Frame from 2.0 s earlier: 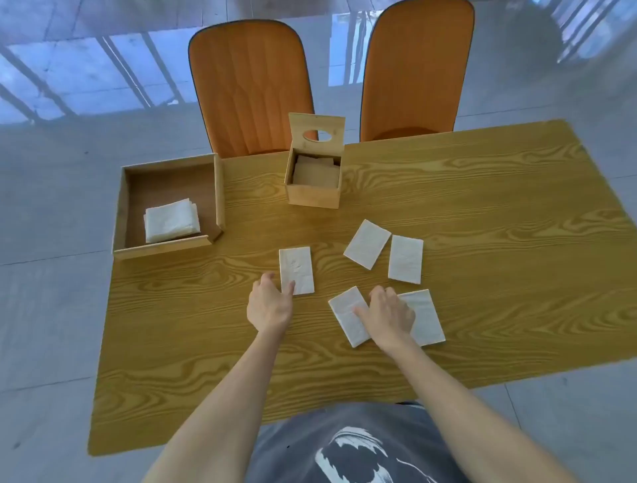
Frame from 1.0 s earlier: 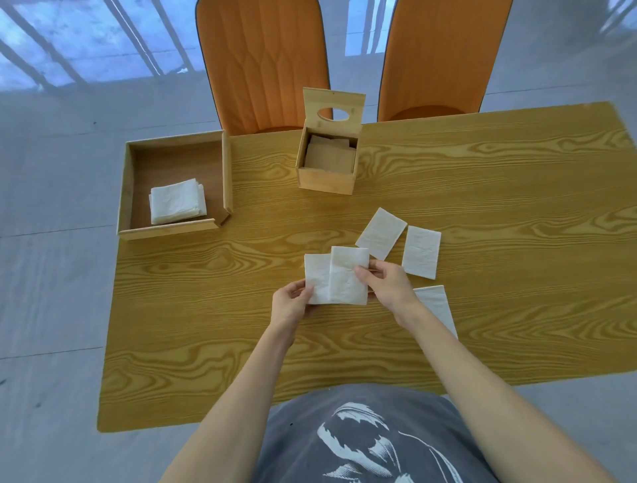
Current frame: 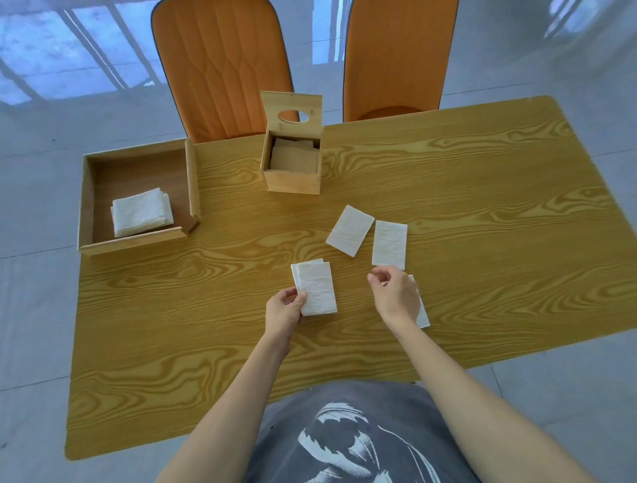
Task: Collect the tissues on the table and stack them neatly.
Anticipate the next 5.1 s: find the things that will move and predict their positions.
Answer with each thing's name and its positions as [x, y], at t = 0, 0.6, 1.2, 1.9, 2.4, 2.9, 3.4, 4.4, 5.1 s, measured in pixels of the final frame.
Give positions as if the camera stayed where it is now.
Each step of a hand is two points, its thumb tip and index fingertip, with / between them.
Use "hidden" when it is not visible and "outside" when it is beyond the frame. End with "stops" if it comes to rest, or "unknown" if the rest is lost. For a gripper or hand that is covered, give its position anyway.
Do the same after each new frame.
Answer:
white folded tissue: [419, 308] [401, 305] [371, 283] [328, 294] [329, 292] [328, 290] [327, 291] hidden hidden
white folded tissue: [389, 244] [389, 244] [389, 244] [389, 244] [389, 244] [389, 244] [394, 246] [326, 288] [310, 284]
left hand: [305, 292]/[301, 289] [316, 295]/[310, 292] [313, 298]/[308, 294] [314, 292]/[314, 295] [319, 295]/[310, 292] [315, 290]/[310, 290] [314, 291]/[309, 291] [314, 286]/[313, 291] [301, 285]/[293, 287]
right hand: [374, 273]/[376, 271] [406, 299]/[424, 298] [374, 278]/[374, 282] [332, 284]/[340, 285] [367, 259]/[374, 261] [387, 244]/[416, 245] [402, 248]/[403, 251] [330, 286]/[338, 282] [354, 236]/[372, 239]

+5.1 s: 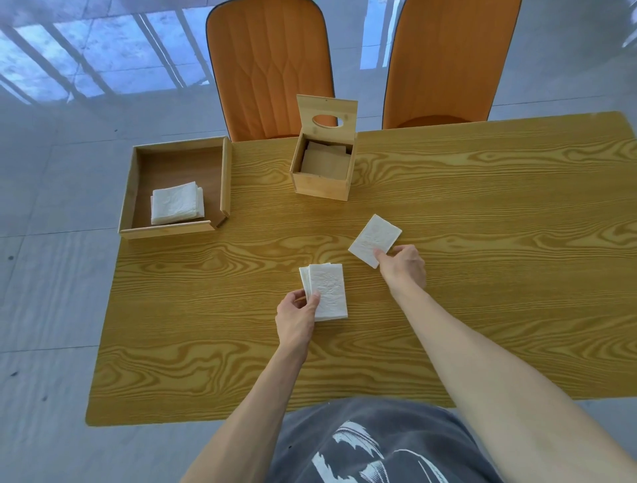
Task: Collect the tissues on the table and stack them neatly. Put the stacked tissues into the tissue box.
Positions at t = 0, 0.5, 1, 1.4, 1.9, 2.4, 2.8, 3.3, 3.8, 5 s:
white folded tissue: [375, 240] [372, 238] [347, 262] [323, 289] [323, 287] [326, 276] [324, 280] [319, 265] [317, 160] [324, 158]
left hand: [317, 291]/[310, 291] [313, 290]/[305, 291] [311, 290]/[303, 290] [307, 284]/[310, 291] [320, 294]/[319, 289] [312, 288]/[305, 271] [314, 294]/[313, 274] [303, 263]/[300, 256] [299, 139]/[297, 143] [302, 143]/[294, 144]
right hand: [378, 247]/[397, 252] [375, 248]/[381, 253] [352, 276]/[364, 255] [328, 300]/[340, 274] [330, 290]/[344, 275] [337, 283]/[337, 277] [340, 288]/[339, 272] [336, 262]/[335, 256] [339, 146]/[344, 150] [345, 152]/[357, 147]

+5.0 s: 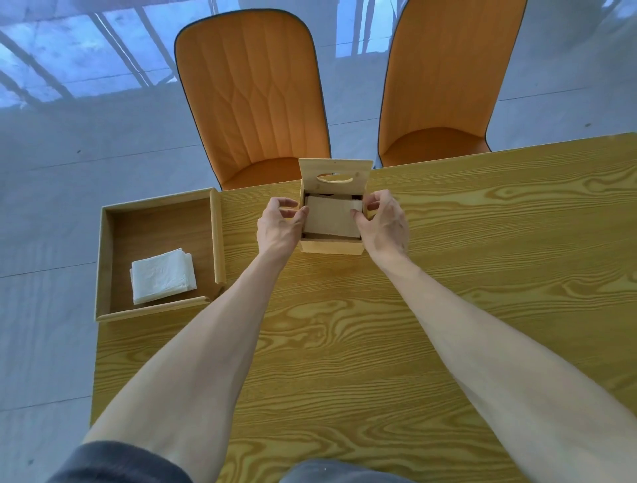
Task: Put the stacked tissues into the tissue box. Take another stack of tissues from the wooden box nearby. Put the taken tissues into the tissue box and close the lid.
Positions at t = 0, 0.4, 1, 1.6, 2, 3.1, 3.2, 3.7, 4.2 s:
stack of white tissues: [162, 276] [162, 276] [162, 276] [156, 278] [154, 281] [313, 240] [324, 233] [336, 214] [336, 217]
left hand: [306, 204]/[295, 202] [259, 224]/[258, 223] [108, 276]/[100, 270] [137, 269]/[126, 274] [149, 275]/[151, 276] [294, 227]/[296, 229] [302, 218]/[303, 224] [312, 200]/[299, 202] [311, 204]/[304, 210]
right hand: [355, 209]/[368, 202] [344, 215]/[353, 206] [173, 266]/[193, 250] [175, 272]/[182, 271] [175, 275]/[180, 273] [336, 224]/[339, 216] [345, 217]/[350, 211] [355, 193]/[365, 196] [354, 196]/[361, 200]

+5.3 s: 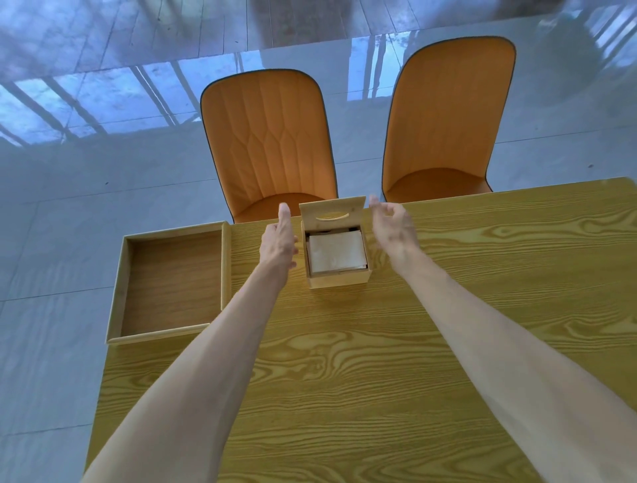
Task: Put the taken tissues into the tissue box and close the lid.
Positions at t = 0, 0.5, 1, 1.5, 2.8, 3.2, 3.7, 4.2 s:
stack of white tissues: [336, 252] [336, 252] [336, 252] [336, 252] hidden [318, 246] [323, 246] [322, 242]
wooden tissue box lid with oval slot: [332, 214] [332, 217] [334, 239] [335, 246] [330, 248] stops
left hand: [283, 205]/[287, 226] [310, 198]/[297, 223] [314, 243]/[300, 252] [318, 256]/[302, 257] [321, 263]/[307, 233] stops
right hand: [375, 191]/[376, 209] [355, 191]/[366, 209] [357, 238]/[372, 238] [357, 251]/[373, 249] [330, 236]/[331, 238] [324, 240]/[330, 235] [325, 248]/[328, 231] [328, 225]/[331, 220]

